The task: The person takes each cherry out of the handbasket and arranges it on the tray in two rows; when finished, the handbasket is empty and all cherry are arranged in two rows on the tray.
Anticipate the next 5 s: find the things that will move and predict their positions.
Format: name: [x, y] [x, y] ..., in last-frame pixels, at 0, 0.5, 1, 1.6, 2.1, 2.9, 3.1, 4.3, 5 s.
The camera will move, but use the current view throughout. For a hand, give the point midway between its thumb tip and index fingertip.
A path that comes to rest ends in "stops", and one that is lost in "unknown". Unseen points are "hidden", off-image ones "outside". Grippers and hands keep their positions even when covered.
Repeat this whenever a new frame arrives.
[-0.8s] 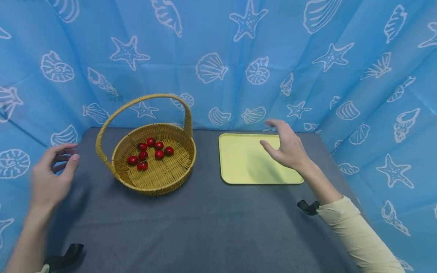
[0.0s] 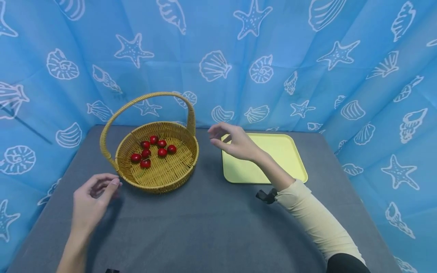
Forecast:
red cherry: [162, 143] [162, 143] [162, 143] [162, 143] [162, 143] [161, 146] [161, 148] [163, 140] [202, 123]
left hand: [122, 179] [136, 181] stops
right hand: [214, 138] [181, 139] [159, 133] [156, 135] [163, 140] [165, 146] [165, 149] [166, 139] [205, 124]

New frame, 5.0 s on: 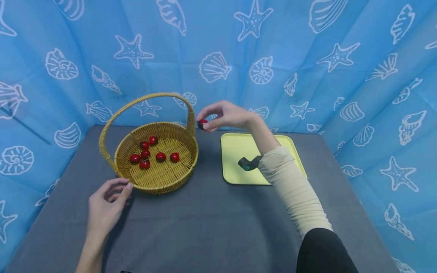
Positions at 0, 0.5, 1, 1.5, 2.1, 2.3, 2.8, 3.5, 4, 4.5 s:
red cherry: [202, 124] [226, 125] [230, 132] [232, 138] stops
right hand: [205, 125] [227, 126] [233, 134] [235, 141] [235, 141] [236, 139] [235, 133] [213, 131] [186, 134] [162, 135]

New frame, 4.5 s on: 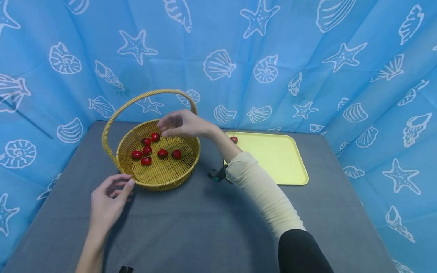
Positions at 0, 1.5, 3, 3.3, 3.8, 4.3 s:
red cherry: [155, 137] [155, 137] [157, 140] [153, 135] [154, 129] [164, 131]
right hand: [164, 132] [155, 132] [160, 140] [157, 135] [157, 131] [166, 132]

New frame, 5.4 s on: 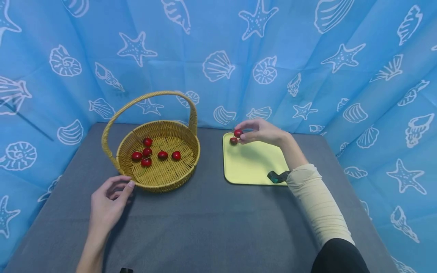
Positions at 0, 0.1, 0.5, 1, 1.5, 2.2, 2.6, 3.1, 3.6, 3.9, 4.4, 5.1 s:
red cherry: [238, 133] [242, 135] [248, 140] [251, 140] stops
right hand: [242, 135] [246, 137] [252, 141] [254, 141] [255, 142] [251, 135] [233, 133] [206, 137] [176, 138] [162, 137] [163, 140] [173, 154]

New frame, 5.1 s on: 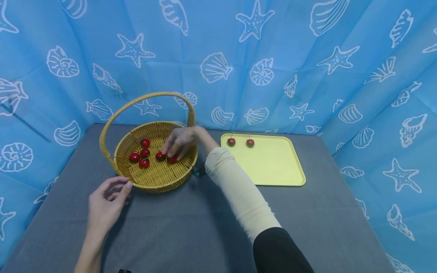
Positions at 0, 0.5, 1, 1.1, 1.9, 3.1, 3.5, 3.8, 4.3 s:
red cherry: [172, 159] [170, 161] [168, 162] [169, 162] [166, 152] [242, 130] [260, 137] [263, 137] [266, 143]
right hand: [171, 154] [170, 159] [171, 163] [172, 163] [168, 153] [246, 131] [261, 138] [266, 139] [268, 144]

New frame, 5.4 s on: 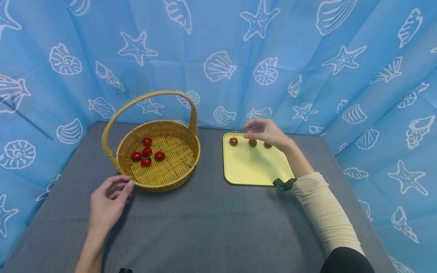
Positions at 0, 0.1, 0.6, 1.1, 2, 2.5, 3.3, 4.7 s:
red cherry: [160, 155] [160, 155] [160, 155] [160, 155] [160, 155] [159, 156] [161, 158] [217, 129]
right hand: [248, 133] [242, 133] [205, 136] [167, 132] [159, 147] [162, 156] [164, 158] [221, 129]

